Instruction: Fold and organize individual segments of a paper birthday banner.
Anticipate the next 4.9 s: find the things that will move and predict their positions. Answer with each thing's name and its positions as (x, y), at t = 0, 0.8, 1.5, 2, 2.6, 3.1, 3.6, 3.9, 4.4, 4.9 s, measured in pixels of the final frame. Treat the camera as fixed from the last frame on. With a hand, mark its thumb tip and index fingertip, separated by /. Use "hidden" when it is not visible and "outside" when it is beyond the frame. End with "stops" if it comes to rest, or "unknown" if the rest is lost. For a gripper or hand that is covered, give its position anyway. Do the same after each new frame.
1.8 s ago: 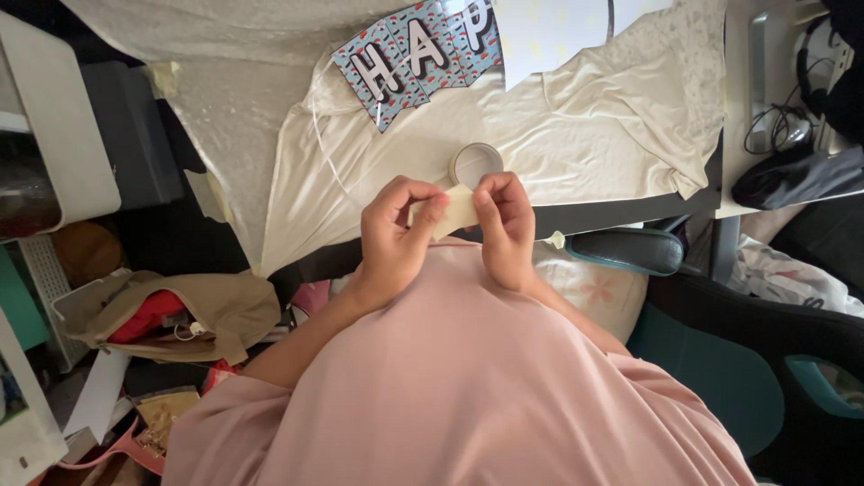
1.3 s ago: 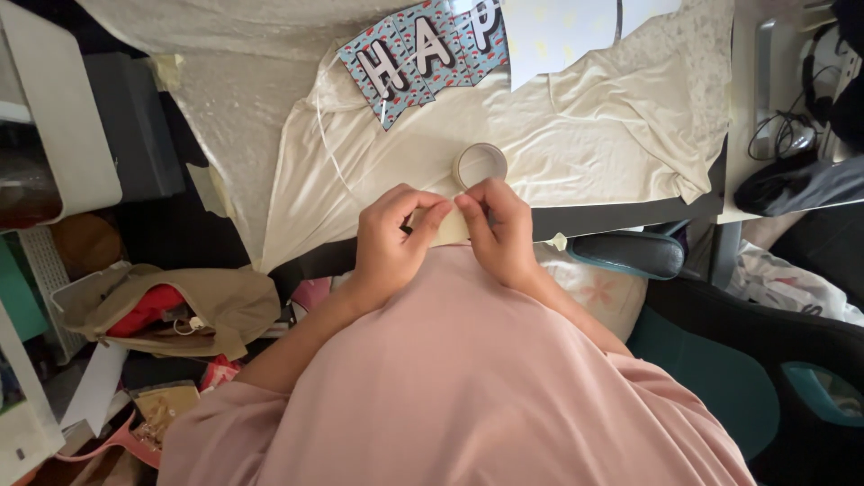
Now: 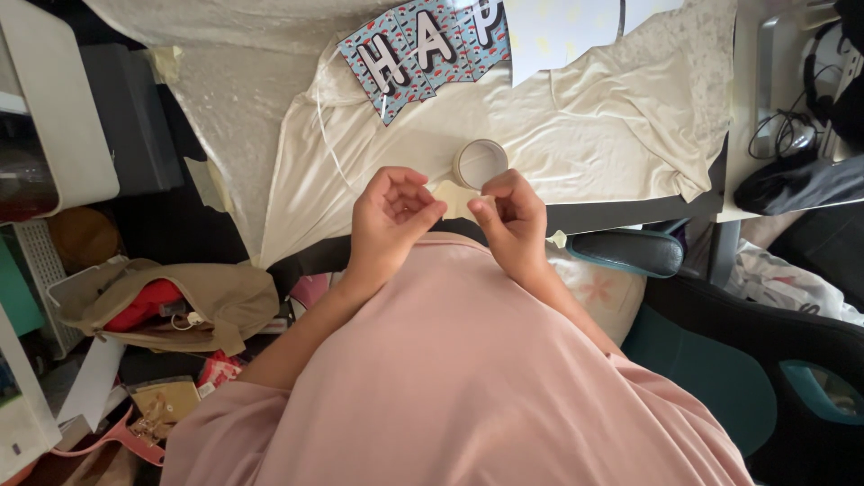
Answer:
piece of masking tape: (455, 200) (470, 206) (474, 204) (480, 201) (486, 201) (456, 185) (447, 177) (444, 182) (446, 181) (437, 184)
left hand: (440, 207)/(424, 183) (447, 218)/(436, 202) (453, 227)/(453, 209) (460, 229)/(458, 219) (458, 222)/(456, 208) (438, 175)/(429, 181) (440, 152)/(420, 168) (435, 156)/(421, 174) (439, 160)/(431, 151) (422, 140)/(420, 165)
right hand: (472, 202)/(488, 203) (470, 217)/(481, 194) (469, 227)/(483, 187) (474, 225)/(487, 183) (470, 217)/(490, 182) (480, 178)/(477, 185) (462, 165)/(472, 184) (452, 164)/(457, 156) (463, 169)/(465, 179) (450, 179)/(461, 187)

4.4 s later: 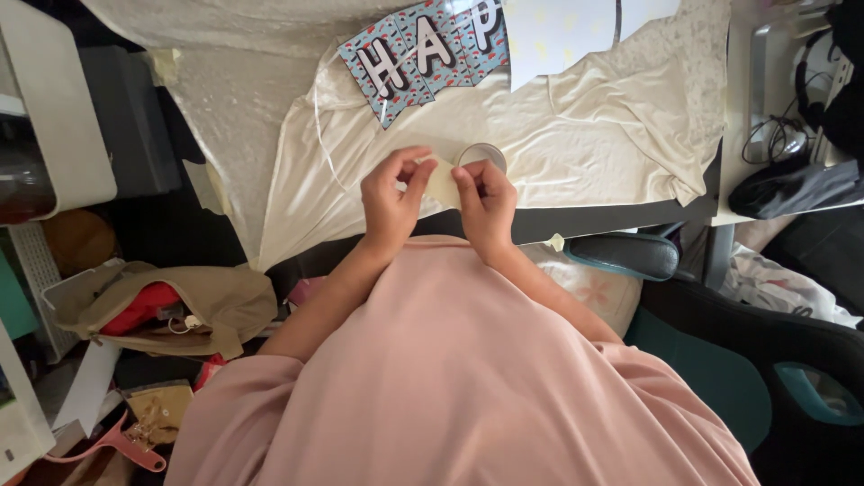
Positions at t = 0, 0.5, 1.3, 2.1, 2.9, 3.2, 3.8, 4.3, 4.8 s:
piece of masking tape: (440, 182) (432, 185) (441, 199) (557, 208) (543, 201) (578, 193) (536, 137) (518, 157) (518, 207)
roll of masking tape: (481, 158) (481, 158) (481, 158) (484, 176) (461, 171) (488, 199) (480, 201) (474, 209) (459, 205)
left hand: (433, 161)/(425, 153) (416, 142)/(414, 167) (427, 169)/(423, 171) (472, 191)/(478, 148) (466, 213)/(476, 194) (463, 244)/(470, 199) (478, 242)/(489, 219) (462, 219)/(460, 233) (460, 229)/(457, 229)
right hand: (458, 170)/(460, 181) (444, 180)/(455, 188) (451, 194)/(461, 200) (600, 188)/(628, 160) (532, 212)/(535, 201) (576, 192)/(593, 175) (505, 222)/(549, 129) (509, 169)/(545, 124) (494, 219)/(500, 211)

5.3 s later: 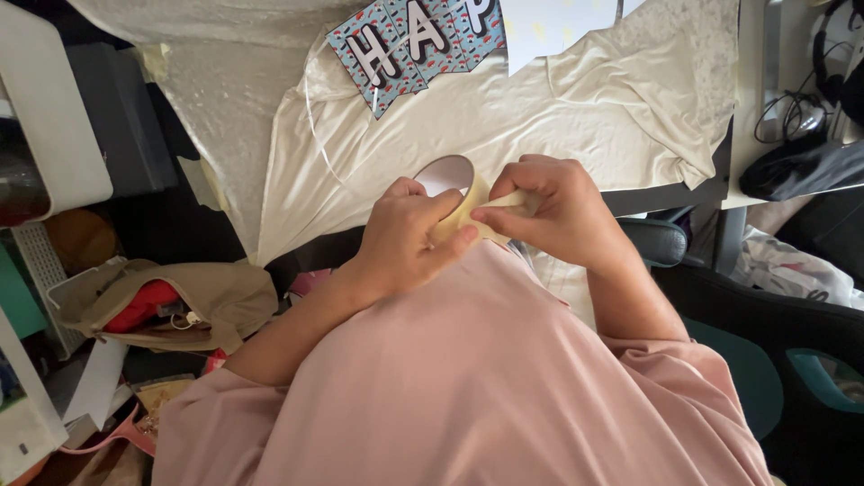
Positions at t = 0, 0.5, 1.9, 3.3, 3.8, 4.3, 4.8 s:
roll of masking tape: (451, 196) (453, 199) (455, 200) (480, 226) stops
left hand: (474, 232)/(452, 225) (462, 225)/(459, 225) (457, 223)/(465, 224) (487, 244)/(494, 251) (492, 257)/(488, 265) (492, 273)/(483, 273) (490, 274)/(481, 273)
right hand: (480, 217)/(499, 210) (481, 211)/(496, 205) (479, 208)/(490, 206) (465, 188)/(512, 193) (470, 189)/(527, 195) (466, 201)/(521, 198) (460, 199)/(510, 201)

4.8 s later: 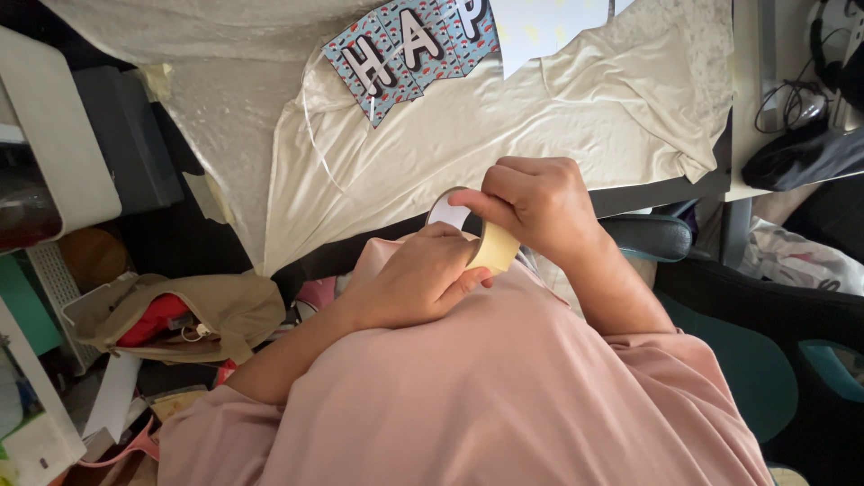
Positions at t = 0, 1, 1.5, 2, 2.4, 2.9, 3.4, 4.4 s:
roll of masking tape: (475, 231) (462, 225) (453, 220) (452, 190) (450, 200) (443, 194) (434, 189) (435, 197)
left hand: (486, 276)/(477, 274) (468, 270)/(473, 272) (451, 261)/(475, 239) (453, 242)/(445, 225) (462, 252)/(434, 231) (469, 252)/(438, 240) (460, 233)/(437, 215) (456, 225)/(441, 223)
right hand: (454, 202)/(504, 202) (473, 153)/(469, 155) (474, 121)/(467, 125) (500, 204)/(489, 172) (497, 209)/(492, 189) (479, 222)/(478, 207) (476, 221)/(483, 199) (468, 205)/(475, 199)

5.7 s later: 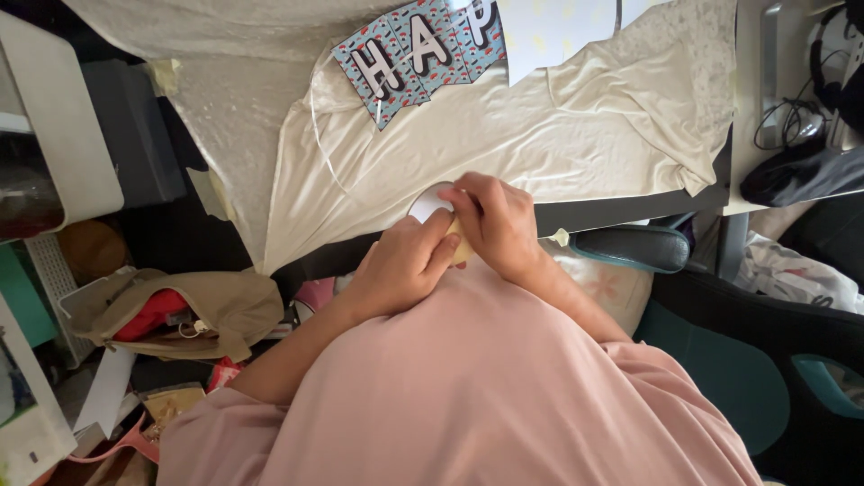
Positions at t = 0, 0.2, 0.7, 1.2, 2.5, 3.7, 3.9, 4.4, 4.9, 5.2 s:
roll of masking tape: (443, 219) (443, 217) (450, 217) (454, 231) (486, 174) stops
HAPPY 1ST paper banner: (479, 35) (479, 35) (479, 35) (479, 35) (479, 35) (491, 7) (490, 5) outside (580, 7) (559, 12)
left hand: (457, 238)/(450, 233) (460, 237)/(451, 230) (455, 235)/(448, 234) (454, 254)/(446, 250) (393, 140)/(370, 127) (378, 150)/(369, 131) (385, 148)/(375, 133) (399, 164)/(395, 157) (417, 200)/(410, 194) (435, 212)/(427, 202)
right hand: (447, 193)/(466, 184) (453, 189)/(469, 180) (491, 159)/(483, 142) (470, 149)/(448, 170) (480, 181)/(489, 179) (444, 34)/(447, 49) (453, 27)/(450, 36) (593, 105)/(574, 109) (760, 161)/(745, 157) (700, 160)/(691, 153)

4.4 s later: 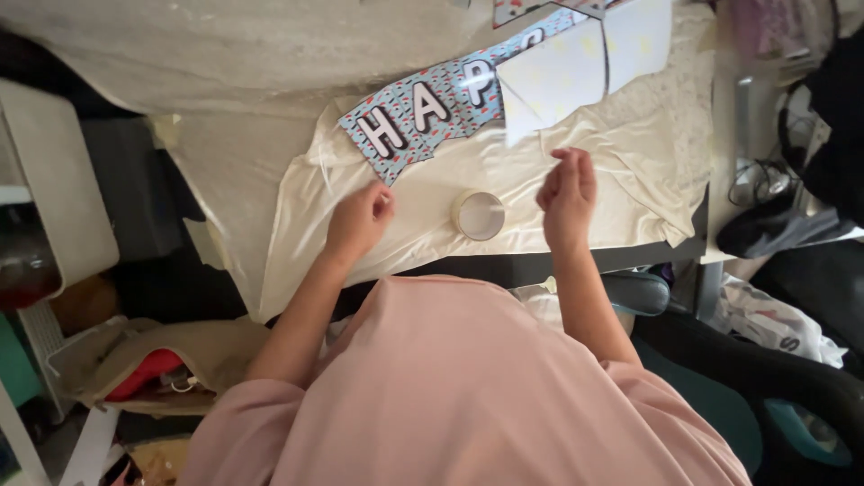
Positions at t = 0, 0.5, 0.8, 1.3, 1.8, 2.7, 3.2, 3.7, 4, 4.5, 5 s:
HAPPY 1ST paper banner: (499, 84) (546, 86) (533, 74) (555, 79) (543, 76) (436, 167) (418, 113) (425, 98) (407, 90) (395, 90) (388, 88)
left hand: (393, 207)/(389, 200) (411, 240)/(404, 235) (428, 251)/(420, 241) (356, 134)/(333, 100) (328, 165)/(318, 167) (168, 208)/(168, 217) (325, 174)/(303, 139) (542, 132)/(538, 111) (549, 125)/(547, 89) (546, 159)/(564, 147) (557, 160)/(576, 133)
right hand: (571, 153)/(554, 156) (724, 201)/(711, 196) (672, 198)/(663, 192) (531, 101)/(578, 57) (579, 90)/(585, 63) (645, 124)/(644, 117) (604, 148)/(611, 131) (649, 171)/(635, 186) (647, 194)/(657, 216) (615, 149)/(631, 131) (606, 141)/(624, 125)

